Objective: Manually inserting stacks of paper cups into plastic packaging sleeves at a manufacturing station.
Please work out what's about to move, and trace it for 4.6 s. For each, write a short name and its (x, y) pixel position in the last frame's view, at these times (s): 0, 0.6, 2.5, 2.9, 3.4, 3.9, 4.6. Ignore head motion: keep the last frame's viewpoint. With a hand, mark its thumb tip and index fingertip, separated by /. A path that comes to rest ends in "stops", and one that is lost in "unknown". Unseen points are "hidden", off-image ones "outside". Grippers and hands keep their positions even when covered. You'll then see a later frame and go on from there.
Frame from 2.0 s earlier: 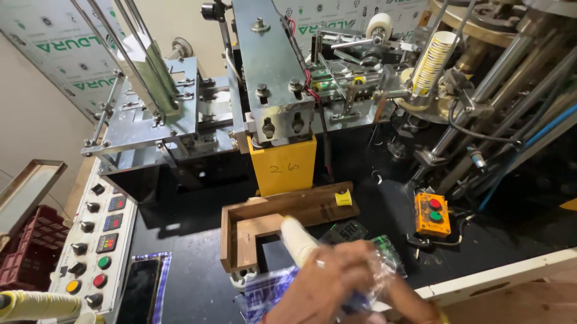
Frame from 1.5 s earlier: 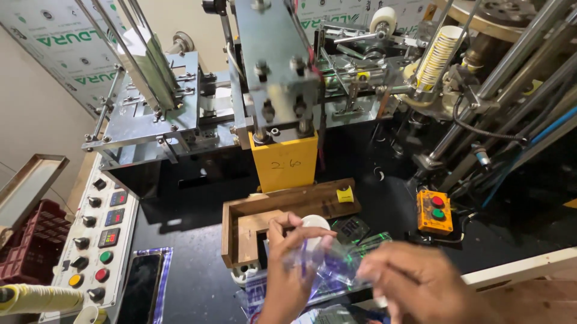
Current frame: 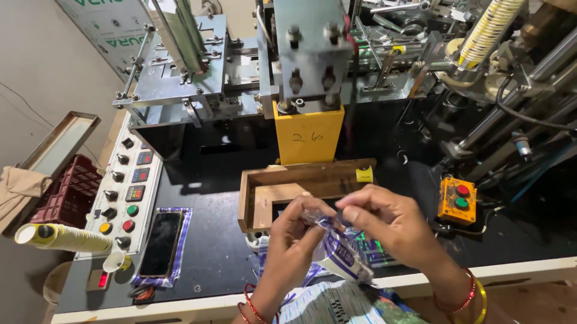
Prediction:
cup stack wrapped in a plastic sleeve: (341, 254) (330, 255) outside hidden hidden hidden hidden
clear plastic sleeve with purple print: hidden hidden (309, 252) (324, 243) (342, 237) (349, 219) (332, 244)
left hand: (326, 231)/(330, 218) (346, 295)/(338, 233) (257, 283)/(254, 270) (308, 253)/(299, 237) (314, 244)/(301, 221) (316, 230)/(316, 235) (323, 256)/(320, 250)
right hand: (353, 212)/(343, 206) (388, 184)/(386, 181) (348, 247)/(350, 228) (342, 233)/(346, 228) (369, 229)/(369, 226) (397, 217)/(399, 211) (342, 234)/(339, 227)

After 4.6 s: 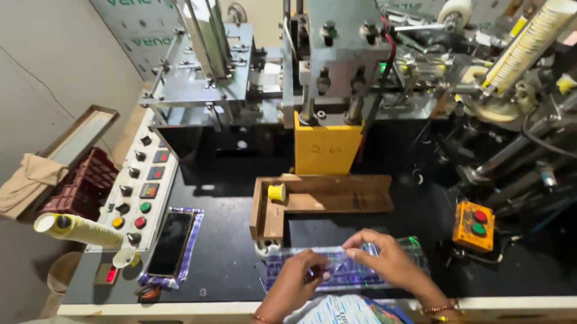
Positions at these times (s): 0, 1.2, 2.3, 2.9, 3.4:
left hand: (328, 276)/(325, 269) (333, 257)/(340, 239) (331, 255)/(329, 232) (327, 253)/(331, 233) (333, 244)/(330, 243)
right hand: (349, 255)/(346, 247) (350, 250)/(350, 247) (338, 249)/(341, 230) (345, 242)/(347, 239) (344, 251)/(348, 254)

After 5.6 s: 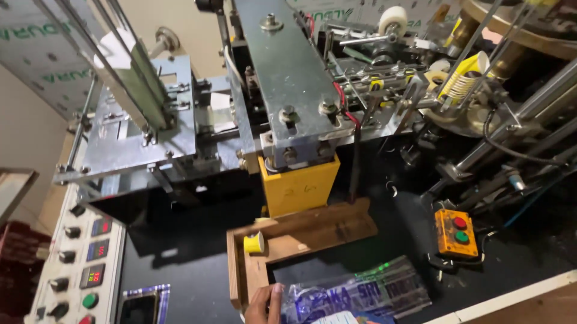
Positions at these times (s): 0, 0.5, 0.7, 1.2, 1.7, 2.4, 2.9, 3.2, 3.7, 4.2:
clear plastic sleeve with purple print: (316, 302) (324, 311) (321, 310) (330, 309) (329, 306) (329, 312) (325, 316) (326, 317) (325, 320) outside
long stack of yellow paper cups: hidden (343, 229) (280, 246) stops
short stack of yellow paper cups: (464, 79) (464, 79) (464, 79) (464, 79) (463, 85) (509, 15) (502, 88) (336, 239) (314, 238) (323, 248)
left hand: (277, 287)/(279, 286) (294, 298)/(294, 302) (289, 300)/(289, 303) (292, 302)/(290, 302) (290, 300)/(290, 300) (291, 304)/(290, 306) (291, 307)/(289, 311) (294, 309)/(292, 312) (296, 309)/(294, 315) (313, 308)/(309, 304)

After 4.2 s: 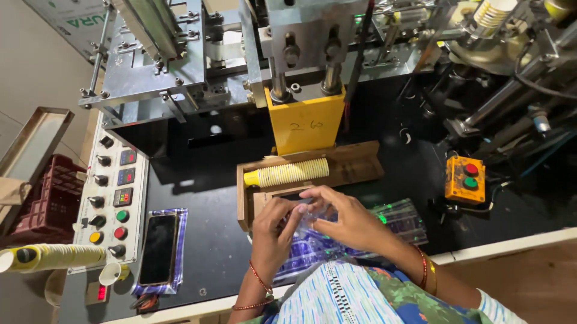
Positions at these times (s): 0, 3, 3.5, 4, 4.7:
clear plastic sleeve with purple print: (311, 232) (338, 221) stops
right hand: (309, 229)/(302, 197) (374, 233)/(373, 217) stops

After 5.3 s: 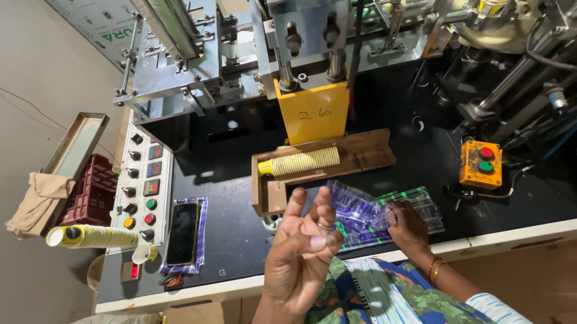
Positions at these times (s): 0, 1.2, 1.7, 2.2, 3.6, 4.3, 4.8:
clear plastic sleeve with purple print: (361, 209) (352, 202) (351, 203) (353, 202) hidden (333, 208) (318, 193)
short stack of yellow paper cups: (492, 6) (492, 6) (492, 6) (492, 6) outside (429, 52) (376, 123)
right hand: (395, 219)/(390, 203) (391, 217)/(389, 199) (392, 217)/(390, 199) (389, 213)/(390, 199) outside unknown

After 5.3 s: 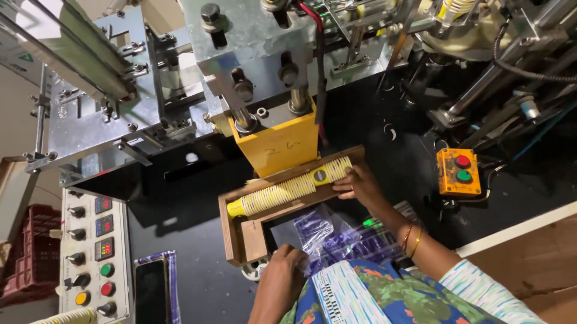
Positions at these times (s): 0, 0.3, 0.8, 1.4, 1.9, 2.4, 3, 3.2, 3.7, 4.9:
clear plastic sleeve with purple print: (323, 238) (329, 232) (334, 225) (334, 225) (334, 225) (292, 220) (275, 179) (291, 191) (314, 243) (374, 279)
single yellow paper cup: (235, 209) (235, 209) (235, 209) (235, 209) (254, 211) (293, 175) (278, 194) (291, 186) (284, 218) hidden
long stack of yellow paper cups: (279, 193) (285, 191) (287, 190) (287, 191) (301, 218) (366, 275) (360, 292) (361, 290) (342, 288) outside
short stack of yellow paper cups: (333, 172) (320, 178) (325, 175) (326, 172) (337, 235) outside outside outside outside hidden
left hand: (298, 270)/(304, 258) (314, 254)/(315, 246) (323, 222)/(328, 213) (304, 215)/(305, 203) (250, 219)/(251, 210) (271, 205)/(270, 196) (258, 170)/(251, 159) (278, 198)/(276, 181) outside/(353, 317) outside/(354, 255)
right hand: (347, 170)/(342, 171) (335, 178)/(328, 182) (341, 177)/(336, 173) (357, 170)/(358, 163) (334, 214)/(329, 202) (339, 225)/(313, 164) (324, 248)/(298, 182) (331, 236)/(308, 181) outside/(378, 275) (389, 260)/(386, 258)

